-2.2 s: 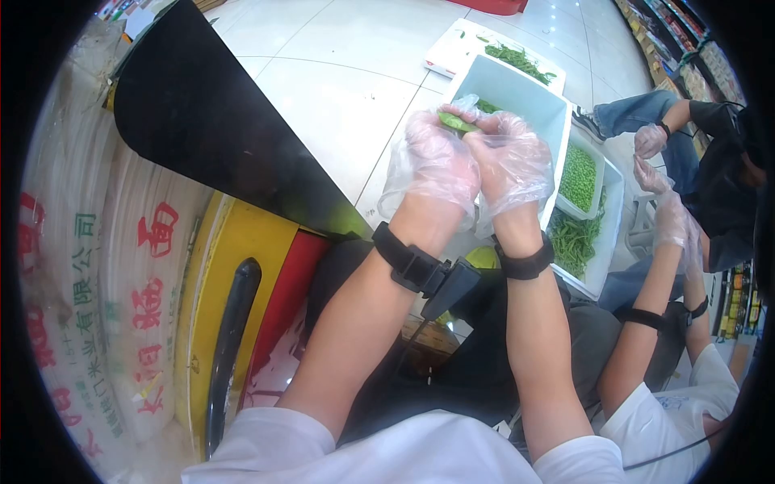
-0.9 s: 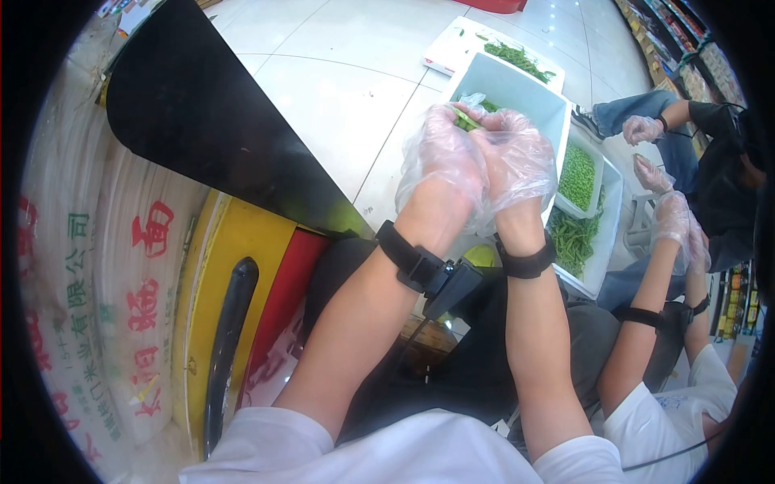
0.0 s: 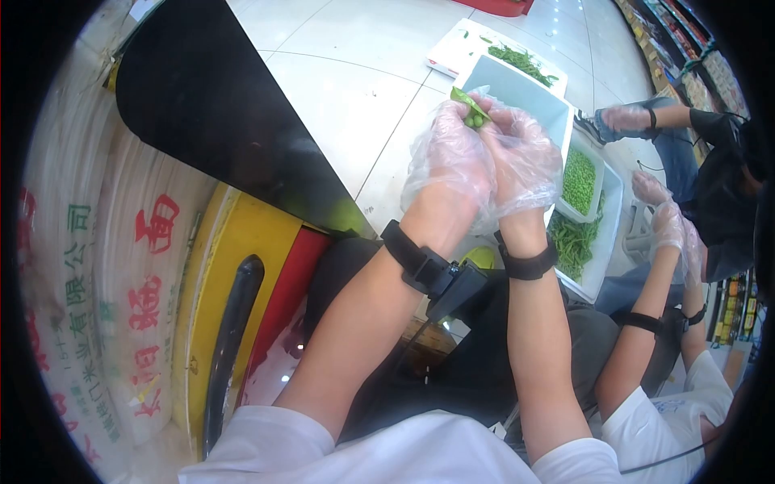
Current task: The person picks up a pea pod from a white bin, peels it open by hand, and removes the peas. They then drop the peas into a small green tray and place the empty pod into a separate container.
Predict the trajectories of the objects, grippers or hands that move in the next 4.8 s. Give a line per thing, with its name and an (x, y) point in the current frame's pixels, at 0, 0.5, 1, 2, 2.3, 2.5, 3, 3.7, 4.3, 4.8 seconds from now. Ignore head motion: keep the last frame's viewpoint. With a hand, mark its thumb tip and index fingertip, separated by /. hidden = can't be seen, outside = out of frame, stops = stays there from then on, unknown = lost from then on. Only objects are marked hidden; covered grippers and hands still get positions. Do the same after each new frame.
green pea pod: (469, 103) (464, 97) (462, 99) (484, 85) (489, 85) (505, 82) hidden hidden hidden hidden
handful of shelled peas: (475, 120) hidden hidden (480, 124) (485, 121) (485, 119) (477, 113) (537, 129) (570, 141) hidden
left hand: (465, 104)/(474, 101) (467, 100)/(481, 100) (482, 110)/(489, 107) (459, 95)/(484, 92) (447, 95)/(488, 89) (443, 93)/(488, 88) (427, 83)/(485, 81) (581, 147)/(544, 92) (531, 123)/(510, 74) (504, 110)/(512, 67)
right hand: (488, 125)/(491, 113) (493, 124)/(495, 107) (489, 123)/(492, 109) (513, 105)/(514, 97) (519, 104)/(520, 97) (535, 107)/(533, 97) (534, 108)/(507, 102) (552, 123)/(514, 103) (592, 136)/(576, 117) (623, 180)/(603, 176)

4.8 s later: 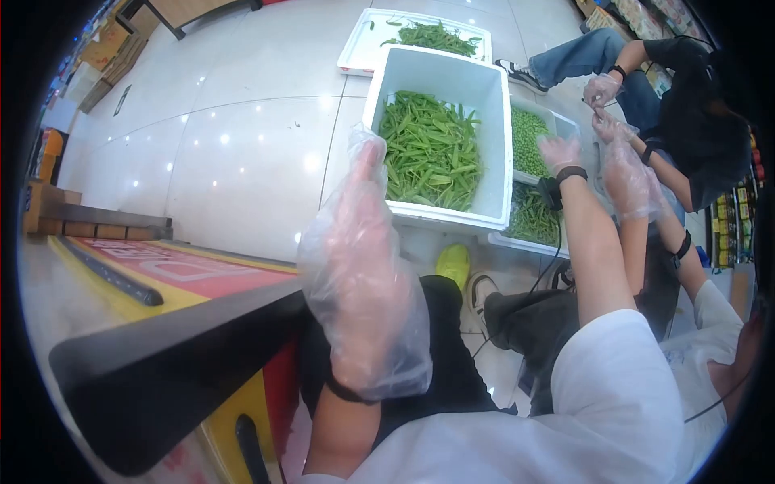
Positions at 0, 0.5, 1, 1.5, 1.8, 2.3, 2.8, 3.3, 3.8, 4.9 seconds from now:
green pea pod: hidden hidden hidden hidden (490, 139) (336, 152) (381, 151) (382, 173) (397, 199) (393, 198)
left hand: (375, 207)/(369, 145) (458, 250)/(427, 204) (464, 271)/(449, 228) (426, 233)/(393, 215) (443, 247)/(410, 208) (328, 184)/(317, 132) (384, 165)/(386, 145) (384, 191)/(391, 173) (384, 198)/(393, 195) (373, 185)/(382, 180)
right hand: (573, 133)/(552, 133) (530, 211)/(531, 212) (525, 203)/(533, 208) (532, 188)/(531, 192) (481, 147)/(490, 140) (342, 189)/(346, 146) (393, 168)/(393, 151) (389, 208)/(382, 164) (385, 225)/(389, 187) (403, 200)/(398, 175)

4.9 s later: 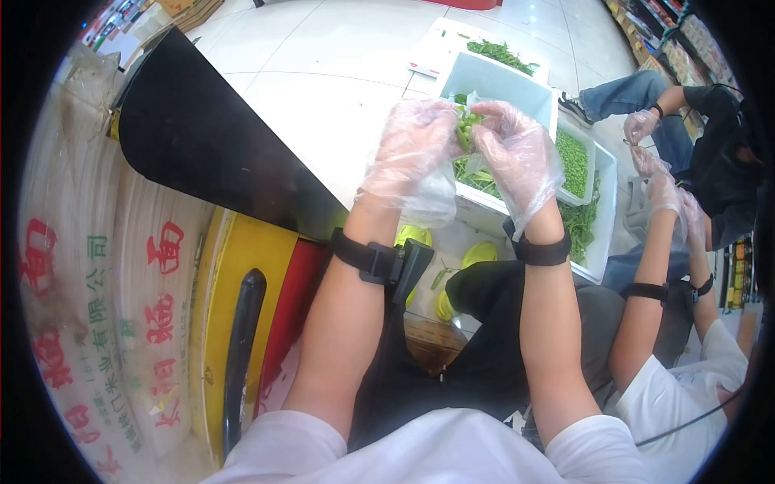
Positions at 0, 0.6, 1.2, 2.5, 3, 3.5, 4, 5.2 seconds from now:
green pea pod: (466, 128) (466, 125) (464, 121) (467, 125) (463, 127) (460, 126) (460, 121) (460, 110)
left hand: (455, 110)/(460, 114) (457, 112)/(461, 110) (457, 130)/(464, 116) (464, 129)/(466, 117) (459, 117)/(462, 114) (452, 107)/(458, 108) (448, 104)/(453, 102) (446, 99)/(455, 93)

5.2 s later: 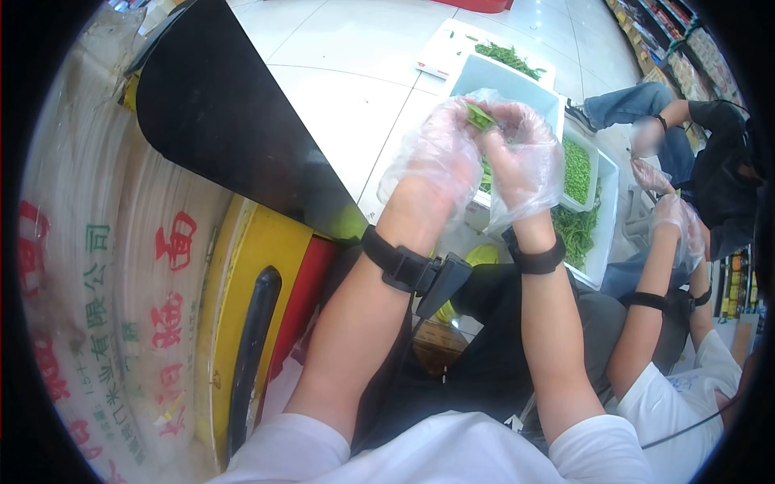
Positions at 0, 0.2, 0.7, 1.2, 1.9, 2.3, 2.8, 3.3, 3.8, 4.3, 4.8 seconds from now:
left hand: (467, 106)/(476, 101) (461, 105)/(467, 100) (457, 106)/(461, 101) (463, 111)/(464, 101) (457, 108)/(463, 101) (467, 110)/(474, 101) (471, 113)/(473, 107) (467, 116)/(476, 110) (461, 114)/(469, 108) (458, 113)/(467, 109) (437, 112)/(462, 108)

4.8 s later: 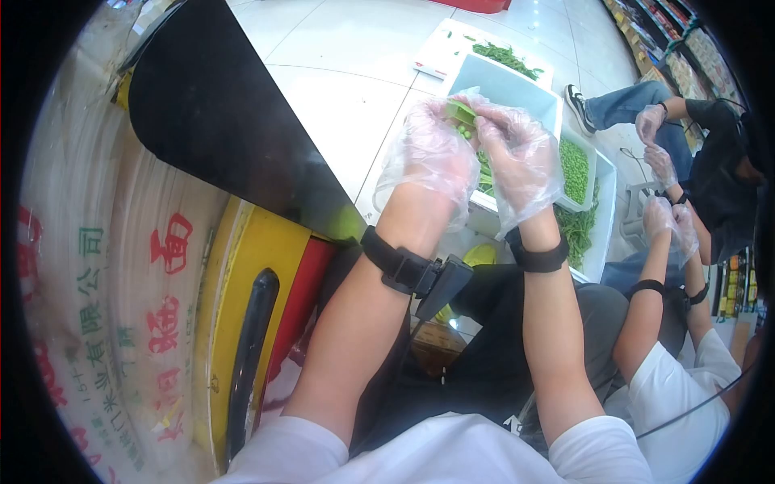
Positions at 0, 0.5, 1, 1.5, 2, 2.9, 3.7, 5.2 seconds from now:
green pea pod: (461, 113) (492, 104) hidden hidden hidden hidden hidden hidden
handful of shelled peas: (465, 131) (468, 132) (465, 129) (459, 106) (466, 109) (478, 115) hidden hidden
left hand: (433, 101)/(457, 97) (424, 100)/(466, 93) (415, 103)/(462, 88) (421, 74)/(475, 69) (436, 78)/(493, 86) (425, 67)/(485, 78) (393, 81)/(450, 82) (449, 83)/(492, 100)
right hand: (483, 124)/(479, 112) (511, 114)/(507, 102) (488, 139)/(496, 114) (465, 124)/(463, 96) (470, 132)/(468, 109) (476, 123)/(475, 114) (574, 168)/(576, 167) (557, 218)/(558, 220)

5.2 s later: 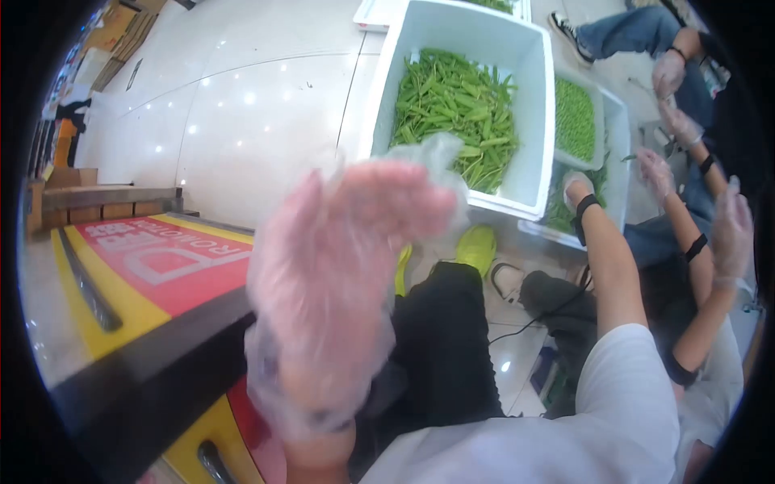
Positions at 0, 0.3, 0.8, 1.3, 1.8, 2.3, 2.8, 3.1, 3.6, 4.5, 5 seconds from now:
green pea pod: hidden hidden (371, 321) (397, 226) (405, 272) (389, 260) (390, 235) (382, 214) (400, 210) (398, 205) (402, 202)
left hand: (286, 177)/(401, 165) (298, 196)/(344, 167) (335, 362)/(277, 222) (318, 268)/(323, 192) (376, 344)/(384, 268) (383, 295)/(382, 237) (374, 304)/(375, 229) (374, 292)/(370, 206) (392, 284)/(381, 204) (390, 265)/(373, 202) (387, 276)/(361, 199)
right hand: (563, 180)/(565, 182) (579, 118)/(583, 105) (403, 375)/(384, 282) (407, 258)/(412, 191) (406, 297)/(401, 206) (442, 274)/(401, 220) (506, 251)/(442, 186) (458, 236)/(439, 170) (442, 241)/(436, 184) (445, 230)/(435, 186) (449, 218)/(448, 174)

